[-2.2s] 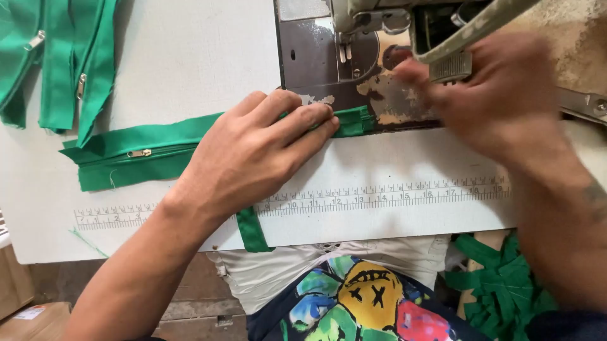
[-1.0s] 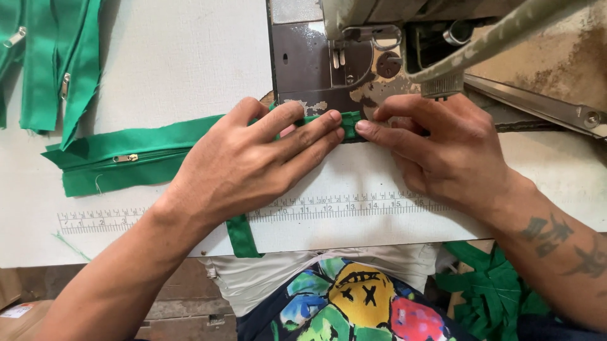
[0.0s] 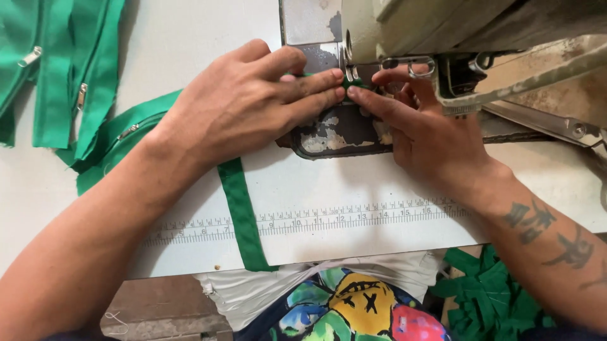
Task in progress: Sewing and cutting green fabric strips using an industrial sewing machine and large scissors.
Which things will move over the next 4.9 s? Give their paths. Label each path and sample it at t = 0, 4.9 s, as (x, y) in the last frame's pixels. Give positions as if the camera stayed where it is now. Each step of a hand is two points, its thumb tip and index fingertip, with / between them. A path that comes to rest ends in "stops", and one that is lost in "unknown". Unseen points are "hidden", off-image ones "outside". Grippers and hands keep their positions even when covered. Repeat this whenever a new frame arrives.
green zipper with fabric panels: (152, 116) (119, 116)
long narrow green fabric strip: (241, 213) (185, 211)
left hand: (305, 103)/(339, 86) (268, 19)/outside

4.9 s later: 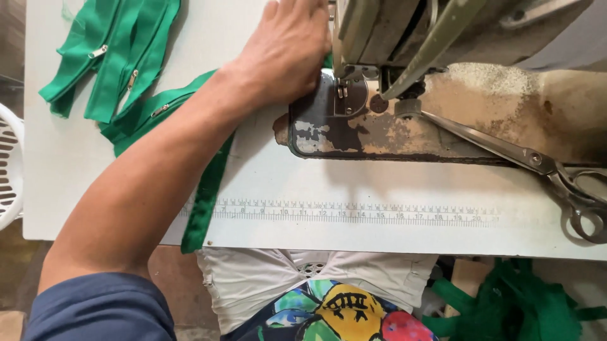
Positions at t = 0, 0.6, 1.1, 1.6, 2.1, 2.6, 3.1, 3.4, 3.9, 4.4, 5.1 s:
green zipper with fabric panels: (169, 106) (159, 199) (282, 161) (278, 154) (287, 183) (114, 247) (248, 223) (256, 210) (252, 207) (256, 205) (296, 233)
large metal scissors: (533, 159) (505, 188) (488, 206) (325, 258) (375, 251) (428, 247) (406, 305) (375, 300) (377, 280) (388, 274) (514, 165)
left hand: (298, 45)/(313, 27) (279, 147)/(286, 132) (285, 184)/(277, 159) (277, 175)/(273, 155) (267, 202)/(280, 186) (247, 224)/(273, 216) (243, 217)/(268, 206) (251, 214)/(268, 203) (248, 214)/(262, 200) (248, 214)/(265, 200) (318, 225)/(308, 224)

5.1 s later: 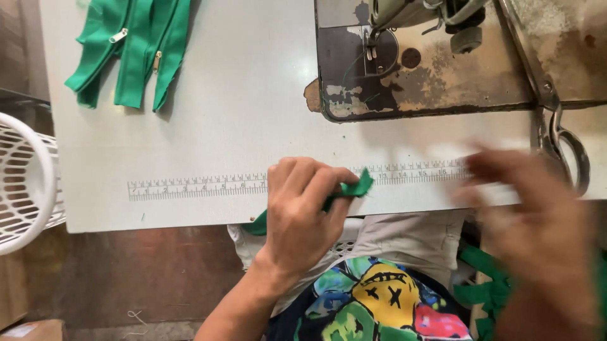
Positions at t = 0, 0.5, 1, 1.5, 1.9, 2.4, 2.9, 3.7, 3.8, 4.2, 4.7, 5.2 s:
green zipper with fabric panels: (337, 194) (405, 241) (403, 175) (422, 170) (368, 200) (372, 178) (366, 179) (361, 178) (358, 181) (360, 183) (381, 166) (364, 182)
long narrow green fabric strip: hidden (454, 263) (430, 215) (476, 205) (355, 219) (359, 200) (363, 194) (364, 183) (371, 175) (367, 169) (376, 164) (373, 164)
large metal scissors: (547, 93) (547, 93) (547, 93) (547, 93) (547, 93) (547, 93) (547, 93) (547, 93) (547, 93) (547, 93) (547, 93) (553, 113)
left hand: (358, 185)/(349, 184) (369, 224)/(396, 231) (349, 206)/(384, 186) (390, 255)/(394, 173) (393, 268)/(374, 178) (393, 203)/(383, 194) (386, 217)/(396, 189) (361, 200)/(371, 170) (359, 200)/(368, 170) (354, 189)/(362, 170) (361, 186)/(381, 170) (365, 196)/(370, 173)
right hand: (455, 203)/(462, 145) (452, 245)/(431, 247) (446, 149)/(459, 152) (462, 159)/(476, 160) (396, 190)/(382, 165) (414, 165)/(404, 136) (417, 167)/(407, 126) (416, 173)/(406, 152) (436, 152)/(438, 138) (421, 176)/(403, 159) (414, 171)/(403, 156) (541, 158)/(560, 123)

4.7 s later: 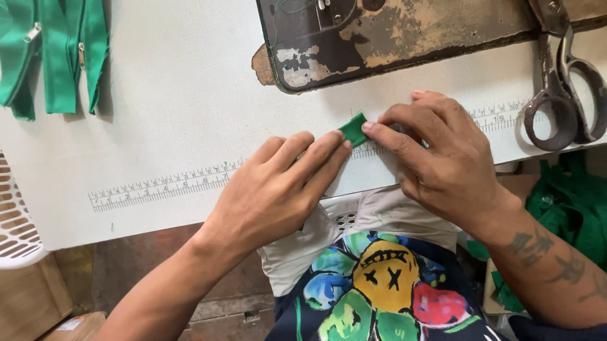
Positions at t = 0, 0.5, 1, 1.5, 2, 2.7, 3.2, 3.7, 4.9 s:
green zipper with fabric panels: (343, 137) (327, 158) (313, 168) (314, 162) (316, 156) (299, 153) (428, 142) hidden (342, 185)
long narrow green fabric strip: (354, 131) (352, 130) (349, 131) (344, 126) (347, 130) (354, 135) (377, 156) (397, 175) hidden
large metal scissors: (554, 24) (550, 40) (508, 173) (453, 250) (439, 241) (428, 231) hidden hidden outside
left hand: (324, 163)/(343, 142) (331, 173)/(332, 147) (325, 168)/(317, 151) (324, 159)/(321, 148) (330, 161)/(325, 145) (323, 156)/(325, 152) (412, 181)/(417, 175) unknown
right hand: (383, 137)/(366, 122) (541, 96)/(562, 49) (563, 264)/(545, 176) (514, 326)/(490, 259) (497, 306)/(472, 256) (479, 321)/(464, 246) (559, 200)/(569, 241) (485, 188)/(507, 164) (352, 188)/(353, 187)

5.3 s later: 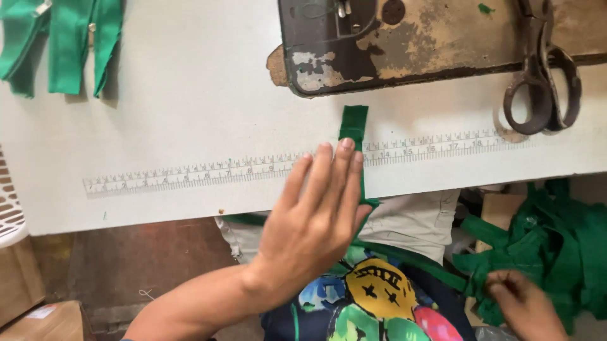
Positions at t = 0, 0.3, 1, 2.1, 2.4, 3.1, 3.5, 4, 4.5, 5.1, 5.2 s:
green zipper with fabric panels: (357, 161) (351, 141) (343, 158) (361, 179) (357, 175) (346, 162) stops
long narrow green fabric strip: (413, 262) (399, 246) stops
left hand: (374, 204)/(358, 154) (383, 198)/(358, 153) (369, 206)/(347, 152) (371, 158)/(345, 93) (372, 155)/(344, 91) (340, 119)/(327, 68) (335, 115)/(320, 91) (337, 81)/(323, 63) (335, 57)/(322, 58) (335, 96)/(325, 75) (358, 136)/(326, 80)
right hand: (489, 281)/(492, 276) (448, 198)/(459, 184) (364, 50)/(402, 48) (347, 57)/(348, 52) (349, 87)/(346, 48) (341, 107)/(350, 44) (353, 57)/(351, 45) (345, 76)/(344, 65) (341, 65)/(358, 62) (359, 76)/(344, 67) (364, 86)/(347, 69)

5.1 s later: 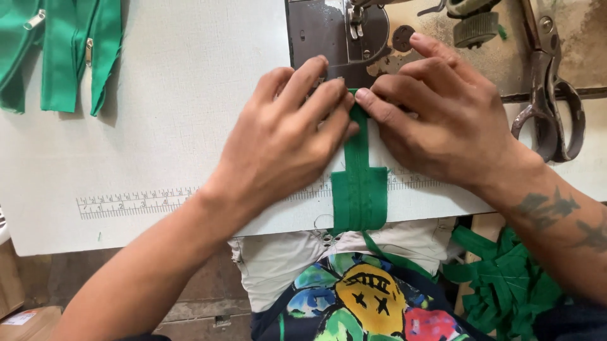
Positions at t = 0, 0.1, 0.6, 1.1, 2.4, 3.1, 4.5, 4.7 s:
green zipper with fabric panels: (359, 189) (360, 189) (229, 165) (263, 57) (192, 145) (245, 153) (250, 165) (266, 166)
left hand: (351, 122)/(341, 101) (372, 163)/(342, 104) (288, 89)/(354, 79) (288, 107)/(334, 85) (315, 124)/(354, 87) (354, 82)/(368, 75) (348, 98)/(335, 94) (330, 130)/(347, 78)
right hand: (378, 106)/(362, 95) (381, 115)/(364, 96) (376, 139)/(358, 103) (346, 155)/(354, 88) (364, 106)/(366, 90) (356, 101)/(384, 92) (373, 111)/(366, 91) (372, 140)/(365, 93)

